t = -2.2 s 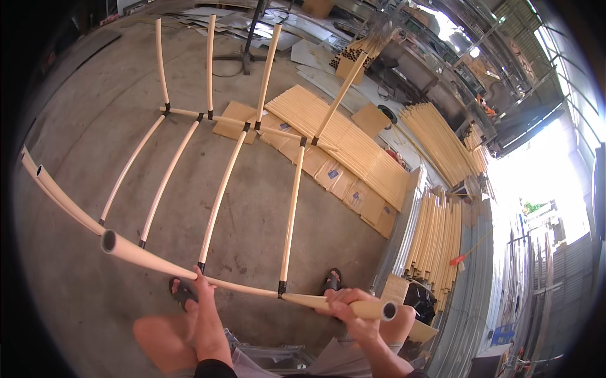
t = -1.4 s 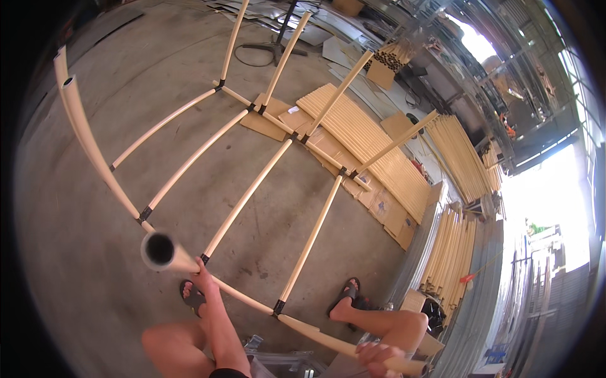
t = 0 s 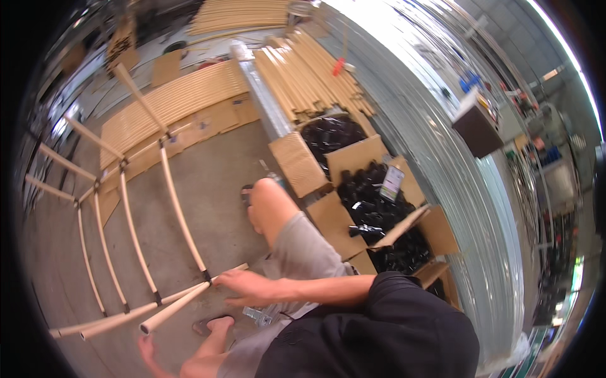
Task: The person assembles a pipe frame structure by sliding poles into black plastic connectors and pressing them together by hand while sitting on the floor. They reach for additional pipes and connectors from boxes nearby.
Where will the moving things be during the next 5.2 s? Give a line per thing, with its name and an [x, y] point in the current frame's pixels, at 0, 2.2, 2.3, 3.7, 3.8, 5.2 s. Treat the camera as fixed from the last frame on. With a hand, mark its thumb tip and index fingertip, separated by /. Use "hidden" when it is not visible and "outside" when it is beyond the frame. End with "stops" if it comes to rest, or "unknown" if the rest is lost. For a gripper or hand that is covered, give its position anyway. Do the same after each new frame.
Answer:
beige pipe frame with black joints: [128, 236] [119, 251] [117, 259] [117, 243] [117, 244] [115, 265]
left hand: [151, 336]/[148, 334] [161, 309]/[148, 310] [157, 310]/[147, 311] [156, 310]/[160, 315] [161, 309]/[162, 312] [160, 367]/[154, 369]
right hand: [230, 302]/[217, 283] [339, 175]/[339, 170] [314, 184]/[313, 176] [209, 228]/[207, 219] [209, 229]/[207, 220] [225, 220]/[221, 213]

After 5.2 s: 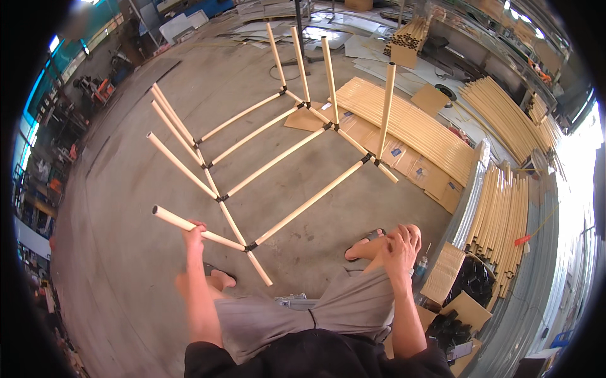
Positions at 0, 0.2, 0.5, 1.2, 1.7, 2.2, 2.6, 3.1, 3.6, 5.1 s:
beige pipe frame with black joints: [269, 153] [270, 152] [266, 152] [259, 150] [266, 148] [266, 148] [266, 148] [266, 148] [266, 148] [256, 152]
long beige pipe: hidden hidden hidden hidden hidden [417, 126] [410, 131] [400, 134] [407, 128] [382, 158]
teal cordless drill: [420, 266] [420, 266] [417, 267] [412, 268] [423, 254] [428, 249] stops
left hand: [204, 228]/[199, 222] [193, 227]/[188, 223] [180, 225]/[176, 220] [175, 229]/[173, 221] [245, 221]/[241, 209] [349, 160]/[340, 148] [348, 162]/[343, 156] [359, 161]/[356, 155] [344, 164]/[335, 151] [167, 222]/[158, 220]
right hand: [389, 243]/[392, 236] [390, 245]/[394, 237] [402, 236]/[406, 229] [406, 268]/[421, 265] [413, 262]/[426, 261] [425, 224]/[433, 226] [431, 177]/[435, 171] [431, 181]/[432, 176] [428, 160]/[434, 159] [422, 198]/[427, 186]

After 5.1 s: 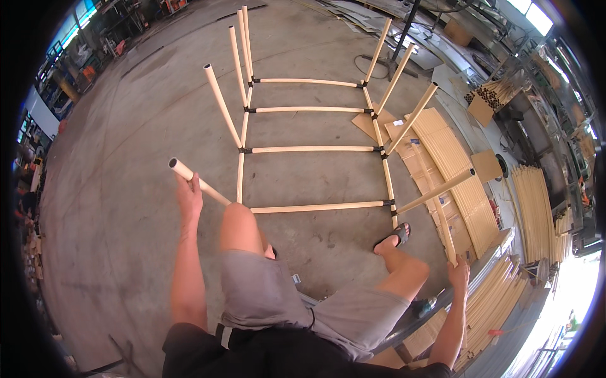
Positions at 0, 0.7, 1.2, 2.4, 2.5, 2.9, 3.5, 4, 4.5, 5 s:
long beige pipe: [440, 215] [435, 204] [425, 183] [452, 257] [458, 260] [470, 274] [358, 241] [318, 87] [278, 225] [273, 216]
left hand: [193, 175]/[183, 168] [220, 183]/[209, 181] [207, 89]/[190, 90] [311, 231]/[308, 221] [318, 243]/[316, 232] [335, 276]/[332, 267] [357, 219]/[359, 229] [339, 66]/[327, 74] [265, 243]/[260, 246] [266, 236]/[262, 241]
right hand: [448, 263]/[457, 254] [445, 270]/[453, 262] [448, 269]/[455, 262] [429, 271]/[425, 278] [433, 279]/[428, 286] [432, 303]/[427, 310] [357, 291]/[356, 296] outside outside outside

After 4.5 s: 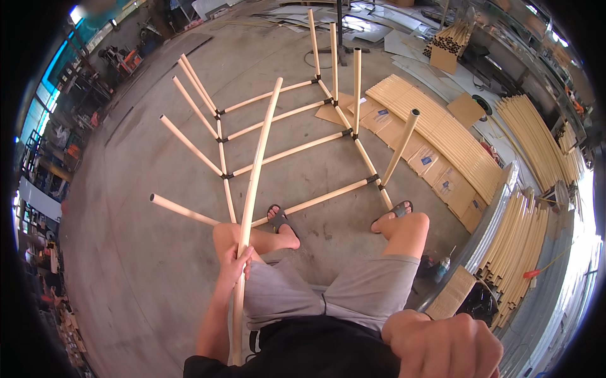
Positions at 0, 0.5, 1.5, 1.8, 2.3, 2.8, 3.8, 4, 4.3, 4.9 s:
long beige pipe: [246, 227] [241, 222] [240, 80] [273, 69] [290, 128] [271, 233] [262, 229] [261, 222] [253, 211] [260, 207]
left hand: [249, 247]/[247, 251] [249, 241]/[248, 247] [272, 234]/[270, 228] [310, 254]/[304, 248] [284, 244]/[273, 245] [251, 264]/[241, 263] [247, 266]/[240, 269] [247, 261]/[239, 265] [239, 259]/[231, 262] [246, 257]/[237, 261]
right hand: [502, 377]/outside [485, 363]/[444, 377] [360, 271]/[362, 274] [359, 280]/[362, 282] [405, 334]/[406, 334] [437, 338]/[443, 343] [437, 339]/[441, 337] [384, 337]/[383, 330] [367, 340]/[365, 333] [366, 331]/[366, 331]

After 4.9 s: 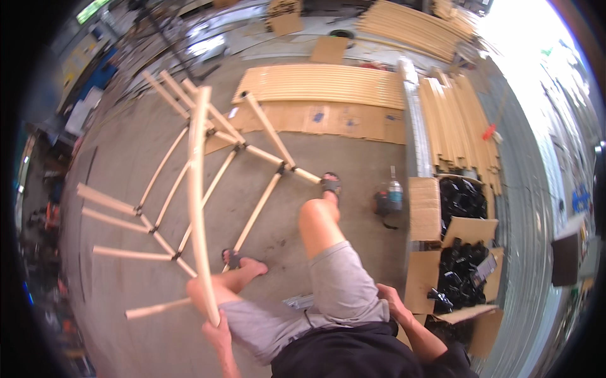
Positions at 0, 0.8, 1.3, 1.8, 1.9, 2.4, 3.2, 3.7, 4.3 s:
long beige pipe: [202, 265] [222, 278] [176, 235] [208, 205] [216, 206] [250, 223] [268, 284] [257, 309] [233, 310]
left hand: [222, 311]/[220, 319] [230, 313]/[227, 317] [212, 308]/[210, 312] [220, 288]/[213, 297] [224, 288]/[215, 298] [241, 295]/[227, 296] [266, 308]/[250, 308] [266, 310]/[250, 316] [240, 328]/[231, 339]
right hand: [373, 296]/[373, 296] [381, 302]/[373, 293] [376, 301]/[370, 298] [382, 305]/[381, 320] [386, 303]/[382, 317] [413, 311]/[414, 310] [426, 288]/[433, 290] [447, 251]/[454, 248] [295, 183]/[297, 180]

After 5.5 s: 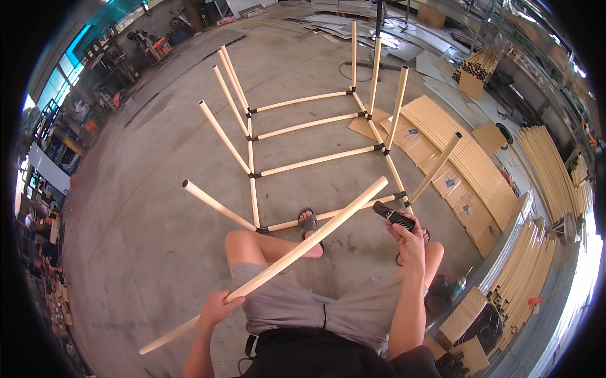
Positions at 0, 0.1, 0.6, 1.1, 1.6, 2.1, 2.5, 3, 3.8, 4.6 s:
long beige pipe: [270, 271] [267, 275] [262, 283] [264, 282] [255, 284] [248, 273] [243, 268] [247, 278] [272, 279] [287, 283]
black pipe connectors: [395, 216] [389, 222] [384, 237] [388, 224] [379, 223] [377, 219] [375, 214] [360, 216] [378, 185] [375, 196]
left hand: [244, 301]/[233, 301] [241, 305]/[230, 304] [231, 312]/[219, 311] [226, 312]/[213, 311] [223, 309]/[209, 307] [199, 301]/[189, 295] [190, 296]/[178, 293] [204, 319]/[195, 318] [241, 320]/[233, 320] [255, 324]/[246, 324]
right hand: [398, 224]/[403, 211] [393, 228]/[398, 215] [384, 233]/[392, 229] [390, 214]/[391, 217] [378, 213]/[378, 220] [379, 212]/[376, 214] [378, 214]/[374, 206] [354, 221]/[361, 206] [372, 192]/[374, 171] [372, 202]/[379, 188]

